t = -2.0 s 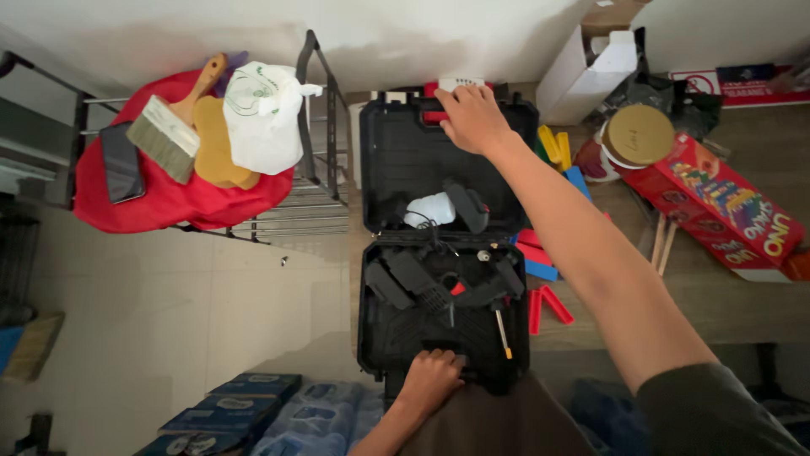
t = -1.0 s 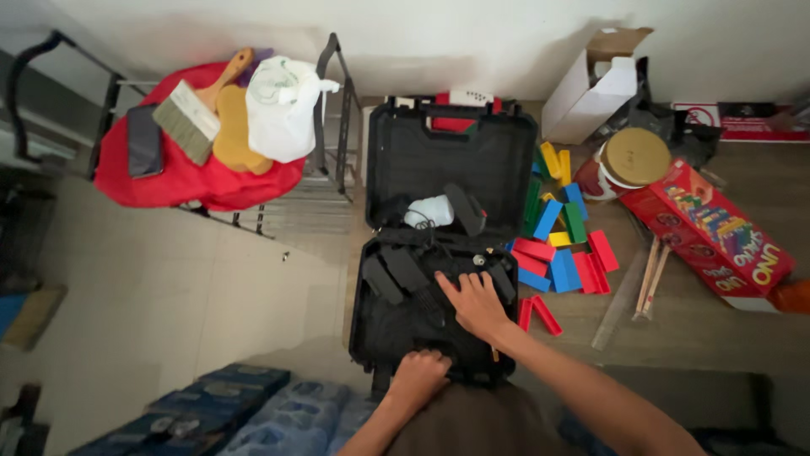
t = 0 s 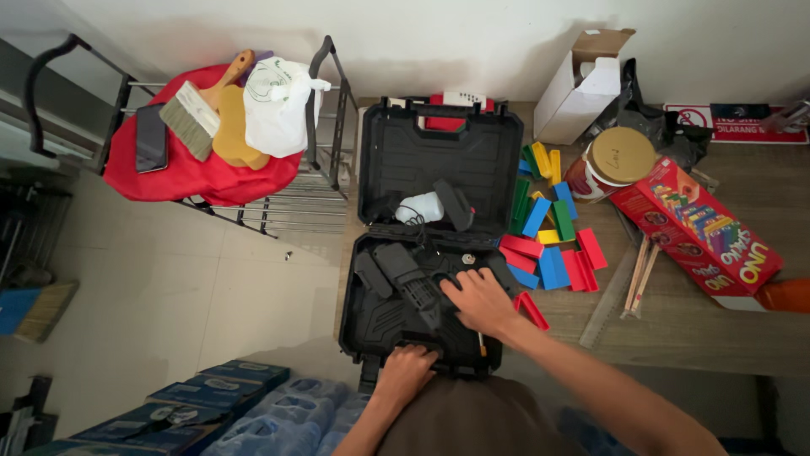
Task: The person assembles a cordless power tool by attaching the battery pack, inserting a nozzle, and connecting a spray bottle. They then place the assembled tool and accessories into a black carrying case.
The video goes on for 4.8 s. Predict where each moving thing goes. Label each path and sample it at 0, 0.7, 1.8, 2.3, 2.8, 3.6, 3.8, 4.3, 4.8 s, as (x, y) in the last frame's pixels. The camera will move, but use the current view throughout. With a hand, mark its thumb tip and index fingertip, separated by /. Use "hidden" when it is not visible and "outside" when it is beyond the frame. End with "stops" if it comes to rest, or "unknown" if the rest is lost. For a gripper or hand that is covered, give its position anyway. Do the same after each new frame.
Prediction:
black cordless pressure washer gun: (423, 281) (486, 297) (506, 318) (518, 331) (503, 304) (505, 310) (498, 331) (524, 288) (515, 264)
black plastic carrying case: (429, 236) (451, 235) stops
left hand: (432, 378)/(433, 360) (415, 317)/(396, 262) (525, 376)/(482, 265) (527, 386)/(501, 292) (452, 346)/(388, 236) (451, 347)/(428, 249) (454, 363)/(448, 259) (450, 342)/(437, 239) (481, 269)/(454, 207)
right hand: (460, 311)/(443, 281) (526, 330)/(500, 327) (511, 348)/(483, 337) (525, 352)/(499, 299) (554, 329)/(508, 339) (538, 372)/(529, 356) (525, 388)/(522, 357) (571, 348)/(531, 341) (557, 308)/(529, 331)

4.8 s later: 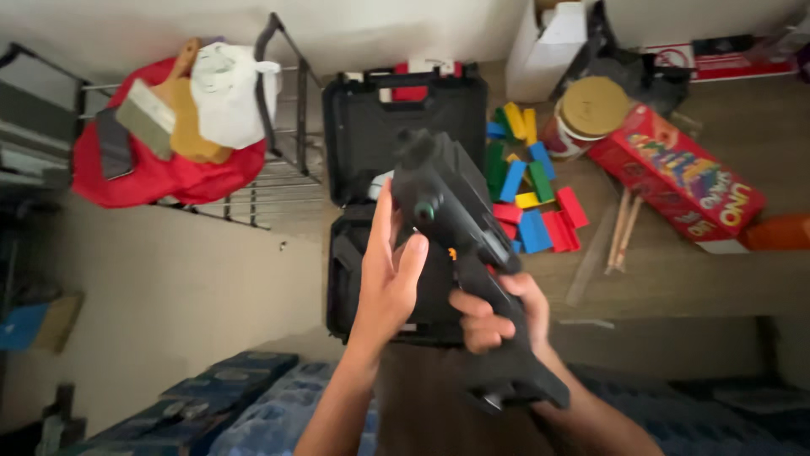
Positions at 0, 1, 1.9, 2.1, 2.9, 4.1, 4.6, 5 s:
black cordless pressure washer gun: (462, 241) (476, 233) (503, 233) (519, 226) (475, 237) (464, 255) (583, 240) (544, 251)
left hand: (424, 249)/(396, 190) (492, 357)/(477, 283) (456, 361)/(460, 284) (452, 355)/(460, 288) (419, 314)/(423, 287) (433, 276)/(407, 267) (358, 267)/(327, 263) (369, 272)/(342, 271)
right hand: (511, 280)/(485, 306) (514, 258)/(477, 267) (531, 267)/(489, 280) (539, 269)/(497, 283) (510, 299)/(472, 285) (528, 313)/(477, 311) (578, 305)/(570, 275) (545, 312)/(539, 284)

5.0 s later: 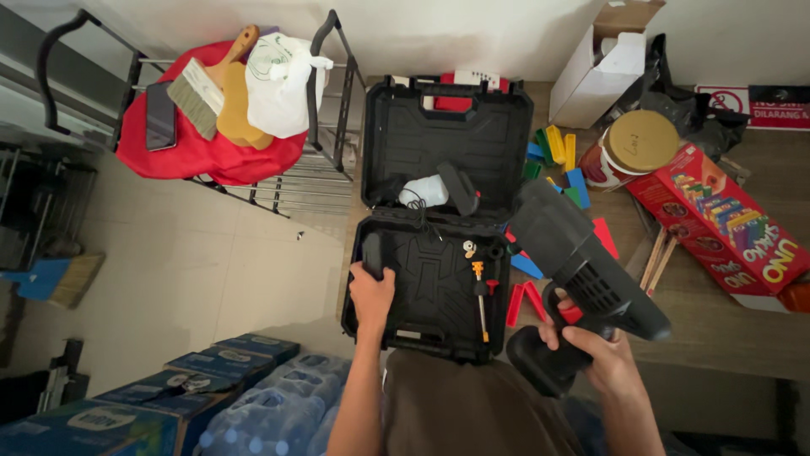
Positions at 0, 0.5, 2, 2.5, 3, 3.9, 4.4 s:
black cordless pressure washer gun: (576, 272) (636, 251) (730, 240) (733, 230) (642, 228) (639, 222) (683, 232)
black battery pack with red button: (371, 255) (394, 292) (477, 314) (501, 338) (491, 342) (471, 430) (506, 378)
left hand: (388, 266)/(361, 261) (379, 296)/(420, 279) (487, 313)/(468, 253) (492, 322)/(480, 266) (414, 318)/(513, 288) (412, 408)/(461, 380) (423, 322)/(447, 272)
right hand: (569, 336)/(565, 306) (620, 323)/(608, 296) (648, 339)/(646, 306) (670, 312)/(660, 284) (679, 267)/(641, 263) (648, 272)/(624, 252) (630, 290)/(624, 255)

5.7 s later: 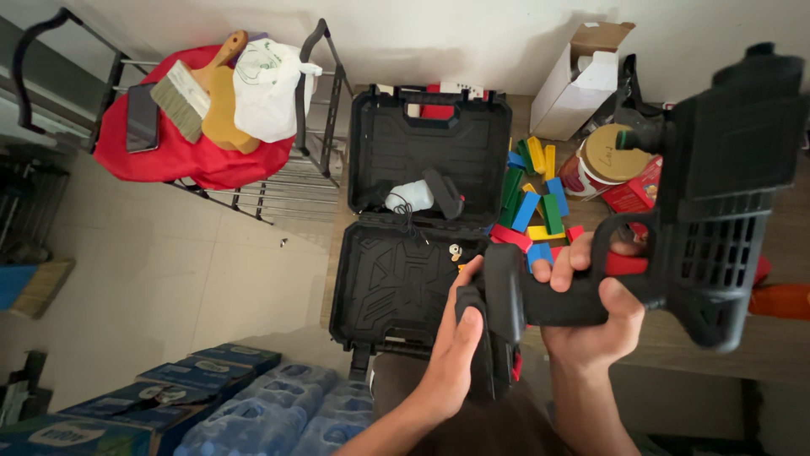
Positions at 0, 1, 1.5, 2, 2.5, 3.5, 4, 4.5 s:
black cordless pressure washer gun: (702, 222) (645, 207) (592, 205) (596, 205) (613, 203) (568, 155) (623, 138) (626, 159)
black battery pack with red button: (485, 348) (477, 324) (490, 331) (488, 335) (483, 331) (556, 291) (587, 343) (484, 325)
left hand: (470, 308)/(477, 263) (444, 272)/(471, 239) (451, 286)/(478, 257) (447, 295)/(469, 258) (453, 293)/(476, 260) (524, 322)/(483, 229) (546, 372)/(527, 303) (453, 324)/(458, 259)
right hand: (611, 290)/(614, 259) (576, 292)/(581, 248) (554, 275)/(558, 250) (560, 286)/(562, 255) (574, 287)/(573, 250) (607, 208)/(589, 220) (644, 214)/(609, 213) (617, 268)/(591, 218)

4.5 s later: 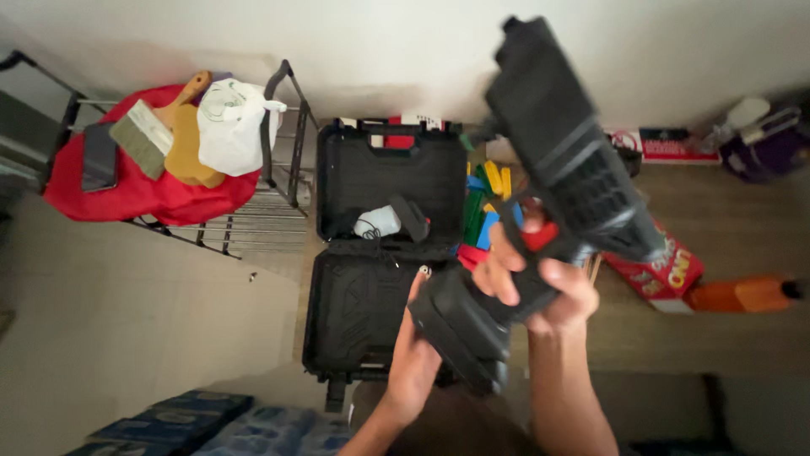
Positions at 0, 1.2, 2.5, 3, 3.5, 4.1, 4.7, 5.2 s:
black cordless pressure washer gun: (557, 177) (536, 184) (557, 197) (545, 187) (512, 198) (518, 205) (520, 197) (537, 225)
black battery pack with red button: (453, 339) (453, 322) (450, 343) (458, 336) (461, 344) (456, 363) (457, 360) (464, 364)
left hand: (423, 341)/(424, 279) (467, 339)/(441, 292) (489, 387)/(416, 276) (419, 302)/(460, 284) (425, 305)/(460, 297) (452, 348)/(438, 298) (459, 350)/(437, 296) (484, 381)/(450, 317)
right hand: (558, 273)/(532, 230) (484, 249)/(502, 222) (512, 279)/(521, 236) (506, 275)/(514, 233) (491, 282)/(494, 249) (535, 291)/(505, 256) (539, 300)/(511, 259) (558, 317)/(529, 289)

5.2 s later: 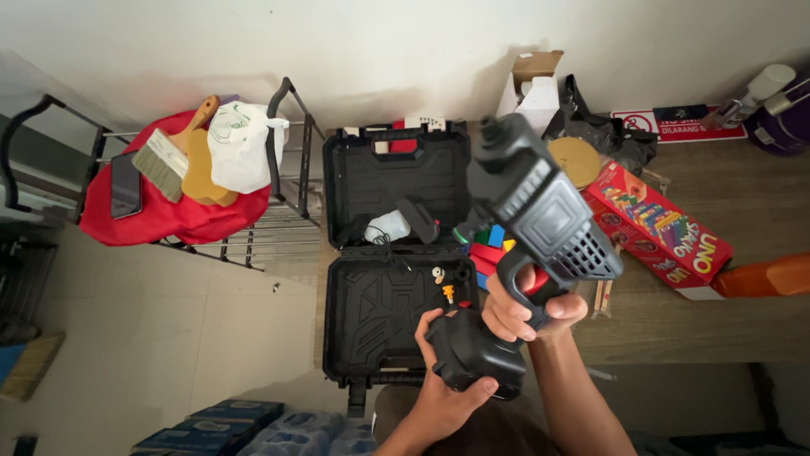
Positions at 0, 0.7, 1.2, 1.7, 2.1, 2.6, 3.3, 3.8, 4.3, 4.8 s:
black cordless pressure washer gun: (538, 222) (432, 300) (438, 309) (420, 280) (411, 283) (470, 230) (456, 251) (459, 243) (466, 248) (479, 299)
black battery pack with red button: (473, 364) (607, 270) (574, 273) (572, 314) (584, 316) (528, 389) (522, 389) (534, 412) (533, 416) (494, 379)
left hand: (494, 381)/(458, 317) (426, 341)/(405, 271) (412, 338)/(402, 276) (373, 278)/(401, 259) (361, 281)/(394, 258) (392, 279)/(382, 246) (447, 322)/(418, 244) (434, 275)/(398, 233) (437, 286)/(407, 246) (468, 333)/(433, 283)
right hand: (560, 314)/(528, 287) (511, 345)/(492, 297) (496, 348)/(493, 299) (470, 358)/(468, 294) (466, 362)/(464, 297) (548, 249)/(483, 266) (522, 248)/(481, 287) (486, 265)/(464, 301) (488, 278)/(464, 311) (518, 261)/(471, 262)

